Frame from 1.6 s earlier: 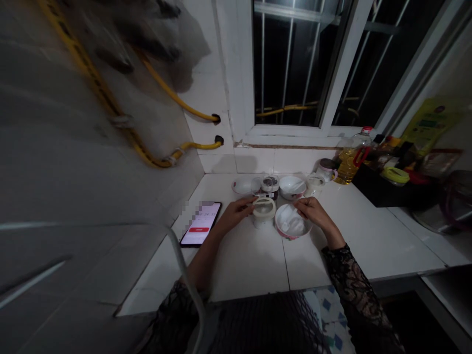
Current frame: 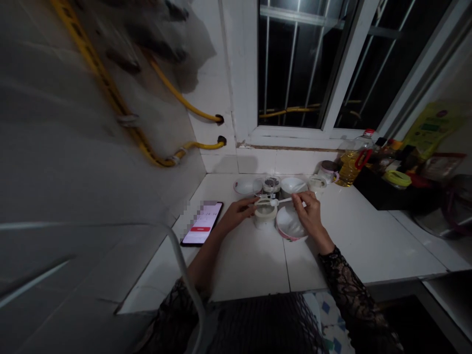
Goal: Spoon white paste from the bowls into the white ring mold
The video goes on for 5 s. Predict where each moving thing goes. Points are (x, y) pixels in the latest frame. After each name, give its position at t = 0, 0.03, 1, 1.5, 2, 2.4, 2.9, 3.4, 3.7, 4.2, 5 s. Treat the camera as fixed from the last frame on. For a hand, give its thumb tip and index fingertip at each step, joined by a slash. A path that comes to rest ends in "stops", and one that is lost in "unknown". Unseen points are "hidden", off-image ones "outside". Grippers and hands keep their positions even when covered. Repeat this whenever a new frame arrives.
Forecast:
small white plastic spoon: (282, 201) (285, 200) (300, 210) (296, 212) (290, 220) (297, 213) (299, 207) (272, 206) (289, 200) (293, 216) (299, 211)
right hand: (295, 195)/(294, 206) (298, 193)/(298, 206) (306, 197)/(306, 206) (299, 200)/(299, 209) (289, 209)/(299, 220) (300, 199)/(305, 211) (303, 196)/(308, 208) (279, 205)/(281, 211) (303, 192)/(300, 204) (294, 206)/(303, 217) (301, 199)/(307, 210)

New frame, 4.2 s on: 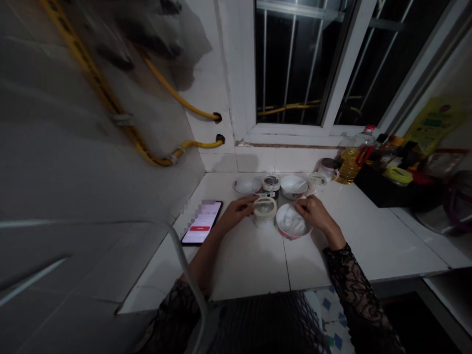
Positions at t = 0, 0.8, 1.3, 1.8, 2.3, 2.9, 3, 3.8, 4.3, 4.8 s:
small white plastic spoon: (293, 214) (298, 209) (282, 196) (269, 204) (270, 202) (289, 200) (300, 205) (301, 215) (305, 220) (305, 220)
right hand: (293, 204)/(302, 216) (301, 197)/(306, 208) (293, 188)/(292, 201) (275, 200)/(279, 211) (276, 196)/(279, 207) (300, 190)/(304, 204) (303, 193)/(313, 205) (299, 207)/(310, 214) (295, 204)/(299, 207) (300, 210)/(307, 213)

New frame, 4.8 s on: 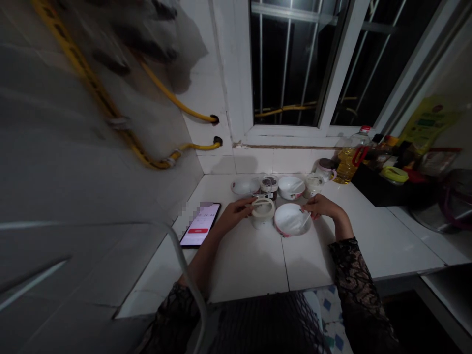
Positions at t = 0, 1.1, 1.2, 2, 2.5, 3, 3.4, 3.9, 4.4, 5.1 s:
small white plastic spoon: (302, 222) (294, 214) (293, 213) (299, 206) (285, 199) (277, 200) (267, 210) (285, 201) (294, 209) (295, 208)
right hand: (298, 210)/(305, 213) (299, 208)/(307, 214) (295, 206)/(304, 212) (303, 198)/(311, 207) (295, 190)/(297, 201) (289, 190)/(291, 204) (276, 209)/(279, 216) (298, 193)/(301, 205) (296, 202)/(305, 210) (301, 198)/(304, 207)

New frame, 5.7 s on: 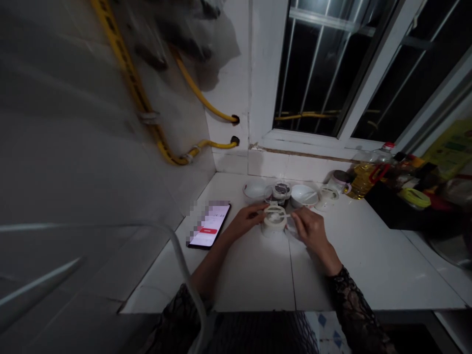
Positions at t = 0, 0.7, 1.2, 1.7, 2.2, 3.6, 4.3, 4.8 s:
small white plastic spoon: (283, 216) (302, 222) (305, 220) (305, 220) (309, 213) (300, 223) (310, 217) (300, 210)
right hand: (293, 214)/(293, 222) (306, 215)/(314, 227) (310, 210)/(314, 224) (309, 210)/(311, 223) (315, 202)/(316, 216) (305, 213)/(308, 227) (316, 202)/(316, 216) (314, 206)/(312, 216)

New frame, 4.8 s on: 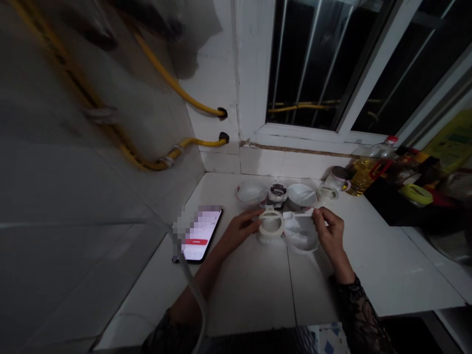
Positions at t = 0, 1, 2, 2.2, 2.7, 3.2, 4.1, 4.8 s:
small white plastic spoon: (299, 215) (307, 224) (300, 215) (310, 219) (301, 227) (301, 225) (307, 221) (281, 225)
right hand: (314, 211)/(313, 223) (311, 214)/(314, 228) (315, 213)/(313, 225) (320, 211)/(325, 225) (304, 217)/(306, 231) (305, 216)/(309, 228) (313, 213)/(315, 226) (291, 225)/(291, 233)

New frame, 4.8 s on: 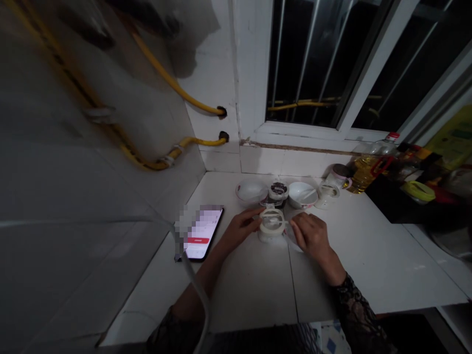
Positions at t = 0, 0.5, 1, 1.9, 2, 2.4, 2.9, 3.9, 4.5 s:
small white plastic spoon: (282, 223) (307, 225) (308, 221) (309, 218) (310, 216) (283, 222) (316, 220) (302, 231) (310, 223)
right hand: (292, 223)/(292, 231) (314, 215)/(321, 228) (314, 214)/(317, 227) (316, 211)/(320, 225) (318, 209)/(321, 223) (295, 223)/(293, 230) (327, 209)/(334, 223) (307, 221)/(316, 231) (316, 212)/(324, 227)

